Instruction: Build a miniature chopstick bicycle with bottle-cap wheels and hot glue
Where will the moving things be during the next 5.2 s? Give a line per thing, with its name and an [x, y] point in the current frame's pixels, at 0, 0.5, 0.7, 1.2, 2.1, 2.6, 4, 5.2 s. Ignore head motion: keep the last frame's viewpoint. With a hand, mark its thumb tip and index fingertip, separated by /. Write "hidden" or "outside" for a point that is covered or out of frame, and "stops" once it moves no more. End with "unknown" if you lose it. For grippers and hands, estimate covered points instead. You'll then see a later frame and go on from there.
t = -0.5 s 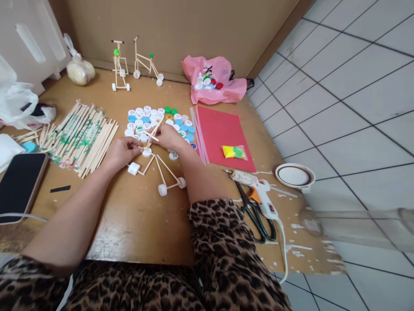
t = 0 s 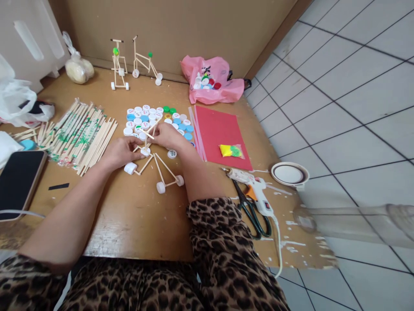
chopstick bicycle frame with white cap wheel: [145, 150] [151, 148] [152, 149] [151, 149] [151, 150] [151, 150] [158, 150] [149, 149]
left hand: [146, 155]/[142, 147] [149, 152]/[147, 145] [150, 153]/[149, 146] [150, 150]/[149, 146] [147, 147]/[148, 147] [147, 147]/[148, 147] [149, 147]/[148, 149] [148, 151]/[143, 152]
right hand: [149, 141]/[146, 139] [159, 140]/[158, 140] [159, 139]/[158, 140] [157, 141]/[158, 142] [154, 143]/[158, 142] [155, 144]/[158, 142] [164, 144]/[165, 146] [163, 143]/[157, 144]

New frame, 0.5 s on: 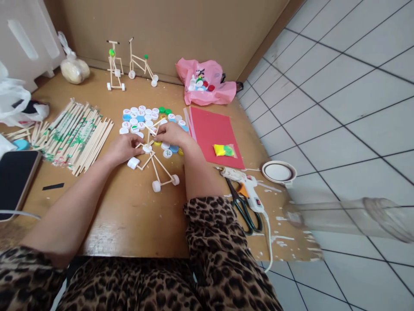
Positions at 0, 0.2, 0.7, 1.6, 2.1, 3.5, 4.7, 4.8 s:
right hand: [155, 140]/[154, 140] [155, 139]/[154, 140] [153, 140]/[154, 142] [150, 143]/[154, 141] [151, 144]/[154, 141] [159, 143]/[161, 145] [159, 143]/[153, 143] [159, 143]/[153, 144]

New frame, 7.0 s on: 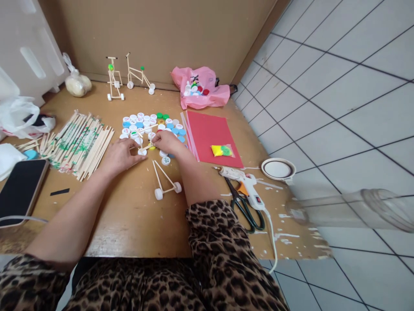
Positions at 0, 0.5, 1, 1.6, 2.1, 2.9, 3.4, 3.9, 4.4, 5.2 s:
left hand: [143, 155]/[139, 149] [135, 152]/[134, 151] [141, 154]/[137, 148] [143, 158]/[140, 151] [143, 157]/[139, 152] [142, 157]/[139, 152] [142, 157]/[139, 152] [139, 155]/[135, 144] [119, 146]/[120, 146] [120, 146]/[121, 148]
right hand: [157, 144]/[151, 147] [155, 142]/[152, 146] [155, 143]/[149, 143] [154, 144]/[149, 144] [155, 144]/[149, 143] [154, 144]/[149, 143] [155, 144]/[150, 143] [154, 144]/[150, 145] [160, 143]/[156, 145] [150, 139]/[128, 153]

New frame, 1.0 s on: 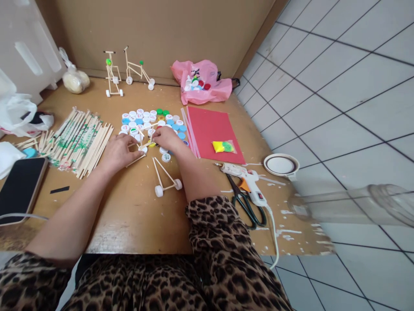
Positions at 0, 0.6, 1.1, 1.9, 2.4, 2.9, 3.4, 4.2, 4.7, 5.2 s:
left hand: [141, 151]/[137, 145] [143, 155]/[140, 148] [143, 154]/[138, 149] [142, 154]/[138, 149] [142, 154]/[138, 149] [139, 153]/[134, 141] [118, 143]/[119, 143] stops
right hand: [155, 140]/[149, 140] [154, 141]/[149, 141] [155, 141]/[149, 140] [154, 141]/[149, 140] [155, 141]/[150, 140] [154, 141]/[150, 142] [160, 139]/[156, 142] [148, 135]/[126, 150] unknown

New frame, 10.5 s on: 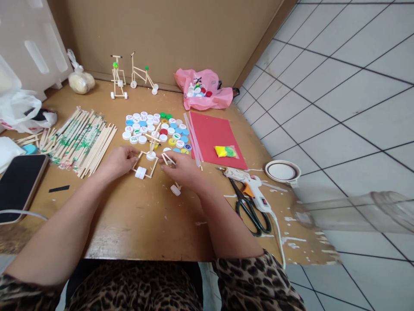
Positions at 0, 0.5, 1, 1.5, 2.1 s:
triangular chopstick axle with two cap wheels: [174, 178] [176, 182] [179, 186] [181, 190] [188, 181]
right hand: [163, 165]/[156, 163] [162, 167]/[151, 156] [159, 168]/[148, 155] [158, 166]/[147, 154] [167, 159]/[162, 158]

